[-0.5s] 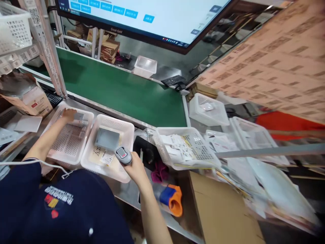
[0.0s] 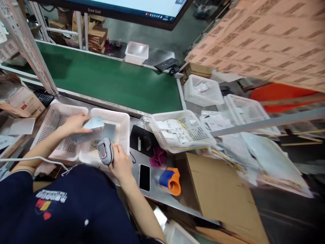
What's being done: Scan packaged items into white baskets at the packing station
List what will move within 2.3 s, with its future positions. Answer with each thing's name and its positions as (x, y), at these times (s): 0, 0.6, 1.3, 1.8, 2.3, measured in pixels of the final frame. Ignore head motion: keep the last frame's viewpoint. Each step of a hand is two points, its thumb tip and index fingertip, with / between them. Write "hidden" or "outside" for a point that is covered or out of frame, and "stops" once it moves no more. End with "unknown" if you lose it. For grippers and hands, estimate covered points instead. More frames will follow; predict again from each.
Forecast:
gray handheld barcode scanner: (105, 151) (139, 170) (120, 151) (131, 152) (124, 155)
flat gray-blue package: (88, 129) (103, 147) stops
clear plastic packet with label: hidden (79, 121) (73, 117) (102, 136) (102, 136)
small clear plastic packet: hidden (54, 120) (55, 121) (56, 122) (53, 107)
left hand: (91, 131)/(90, 119) (82, 118)/(81, 112) (66, 119)/(69, 119) (72, 123)/(63, 114) (56, 115)/(56, 117)
right hand: (112, 160)/(109, 142) (130, 172)/(136, 173) (115, 153)/(117, 150) (123, 155)/(127, 150) (116, 156)/(120, 153)

